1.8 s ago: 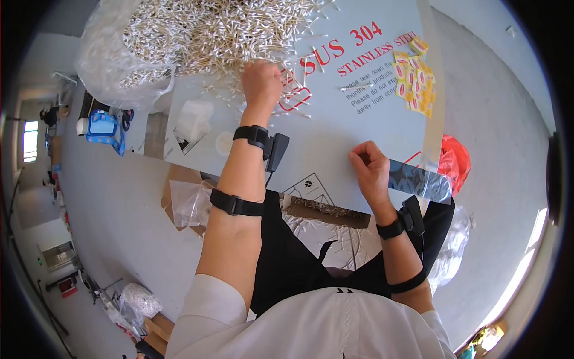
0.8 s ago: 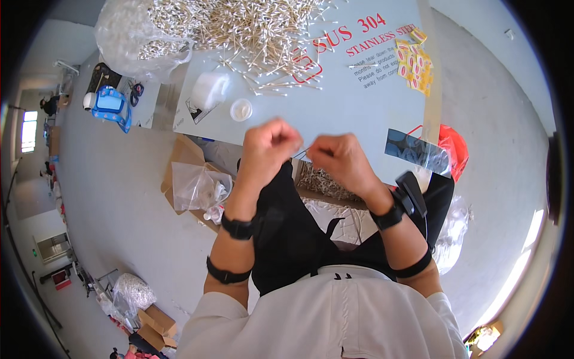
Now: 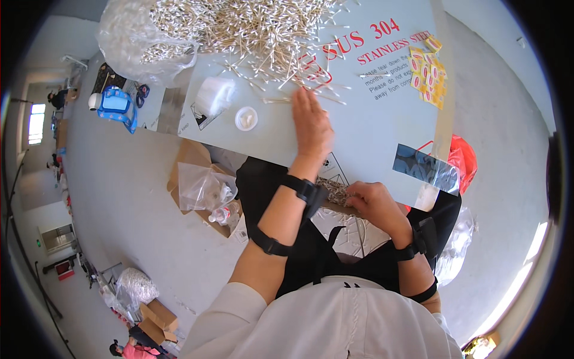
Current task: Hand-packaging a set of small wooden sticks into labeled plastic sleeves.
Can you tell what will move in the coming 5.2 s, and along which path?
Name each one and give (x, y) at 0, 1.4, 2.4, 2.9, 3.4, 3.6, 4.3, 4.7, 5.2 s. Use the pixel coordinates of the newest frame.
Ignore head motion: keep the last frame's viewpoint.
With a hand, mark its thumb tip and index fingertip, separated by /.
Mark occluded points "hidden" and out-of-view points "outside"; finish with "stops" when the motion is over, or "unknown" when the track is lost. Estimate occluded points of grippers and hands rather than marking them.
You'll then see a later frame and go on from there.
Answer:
bunch of wooden cotton swabs: hidden (357, 76) (378, 96) (378, 96) (378, 96) (378, 96) (359, 123) (371, 133) (371, 133)
single cotton swab: hidden hidden hidden (368, 72) (353, 60) (371, 137) hidden hidden hidden
left hand: (325, 113)/(311, 91) (347, 113)/(344, 91) (354, 75)/(360, 73) (366, 70)/(366, 72) (356, 53)/(357, 57) (363, 143)/(365, 144) (348, 123)/(352, 118) (358, 109)/(367, 100) (312, 108)/(316, 96)
right hand: (351, 200)/(352, 194) (372, 136)/(372, 130) (383, 112)/(387, 108) (386, 111)/(389, 110) (388, 110)/(389, 110) (390, 114)/(390, 113) (374, 143)/(377, 140) (371, 145)/(380, 136) (376, 139)/(382, 125)

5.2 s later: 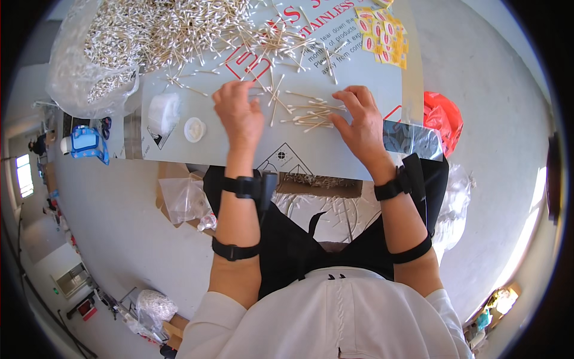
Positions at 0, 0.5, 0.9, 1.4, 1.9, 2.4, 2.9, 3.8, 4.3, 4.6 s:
bunch of wooden cotton swabs: (315, 115) (316, 116) (313, 118) (318, 121) (321, 122) (331, 119) (325, 123) (324, 127) stops
left hand: (258, 100)/(257, 87) (277, 80)/(270, 76) (286, 81)/(282, 80) (300, 77)/(297, 73) (311, 105)/(311, 86) (338, 138)/(315, 97) (311, 91)/(315, 85) (312, 129)/(312, 123) (306, 129)/(308, 121) (309, 131)/(311, 118)
right hand: (332, 116)/(336, 100) (332, 109)/(333, 105) (331, 121)/(334, 107) (345, 127)/(345, 116) (340, 124)/(341, 120) (345, 119)/(346, 112) (342, 122)/(346, 112) (333, 142)/(337, 137) (339, 102)/(335, 92) (343, 104)/(346, 101)

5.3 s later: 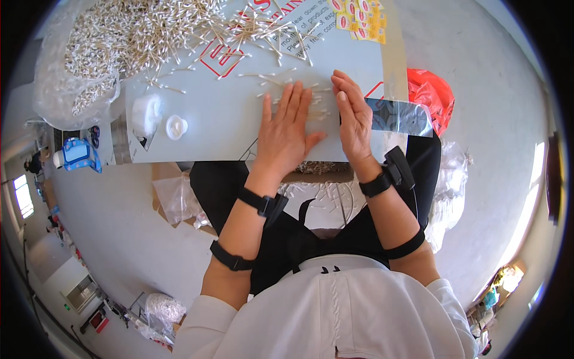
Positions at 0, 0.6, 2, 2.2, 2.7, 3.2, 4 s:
left hand: (320, 131)/(306, 90) (278, 103)/(262, 82) (272, 90)/(274, 80) (288, 81)/(288, 80) unknown
right hand: (339, 94)/(332, 80) (335, 90)/(328, 73) (332, 93)/(325, 77) (336, 90)/(329, 75) (352, 88)/(342, 73) (340, 94)/(334, 75) (347, 91)/(339, 74)

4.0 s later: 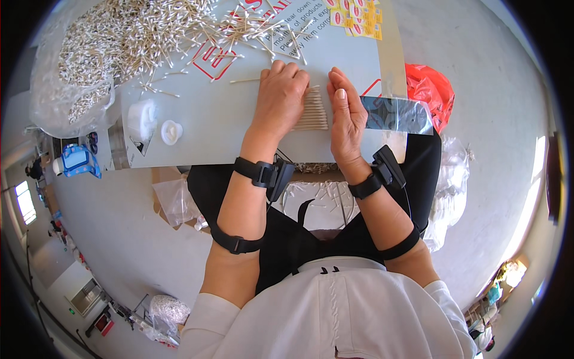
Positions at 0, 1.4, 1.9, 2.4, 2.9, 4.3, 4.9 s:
left hand: (304, 87)/(303, 88) (317, 119)/(290, 82) (290, 93)/(268, 66) (320, 135)/(298, 91) unknown
right hand: (343, 90)/(335, 73) (343, 93)/(336, 74) (344, 83)/(337, 66) (335, 121)/(334, 117) (335, 118)/(334, 115) (330, 104)/(330, 103) (329, 101)/(327, 99)

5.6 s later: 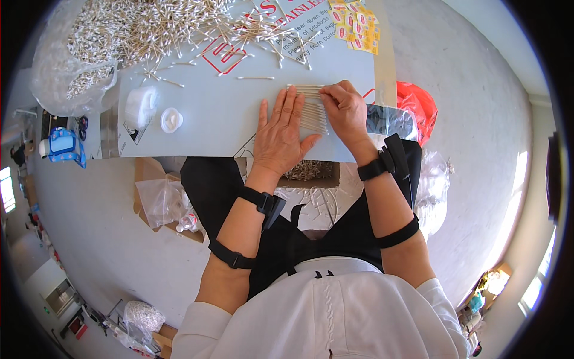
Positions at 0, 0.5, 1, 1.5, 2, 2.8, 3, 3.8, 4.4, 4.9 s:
bunch of wooden cotton swabs: (306, 114) (309, 115) (307, 113) (338, 115) (350, 114) (361, 117) stops
small bunch of a few cotton swabs: (306, 88) (305, 68) stops
right hand: (324, 95)/(323, 94) (321, 70)/(322, 67) (335, 109)/(333, 92) (352, 104)/(351, 90) (376, 102)/(374, 89) (375, 103)/(373, 88) (379, 104)/(377, 91) (366, 132)/(372, 107) (354, 157)/(371, 122) (346, 164)/(375, 115)

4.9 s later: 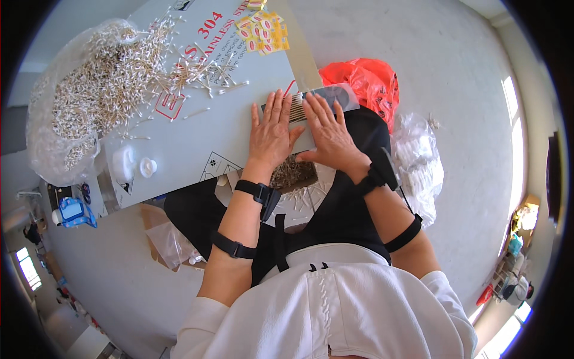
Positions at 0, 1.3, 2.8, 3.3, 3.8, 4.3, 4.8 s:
bunch of wooden cotton swabs: (294, 107) (300, 105) (307, 104) (307, 104) (312, 103) (317, 102) (320, 102)
clear plastic sleeve: (340, 97) (328, 99) (333, 99) (332, 99) (330, 97) (327, 101) (325, 102)
left hand: (302, 126)/(288, 95) (311, 121)/(296, 92) (298, 96)/(283, 78) (296, 95)/(284, 78) (298, 91)/(287, 75) (298, 96)/(285, 80) (326, 113)/(306, 84)
right hand: (300, 156)/(307, 102) (319, 105)/(324, 104) (318, 107)/(322, 108) (316, 106)/(323, 108) (323, 98)/(325, 99) (339, 89)/(334, 95) (332, 89)/(329, 96)

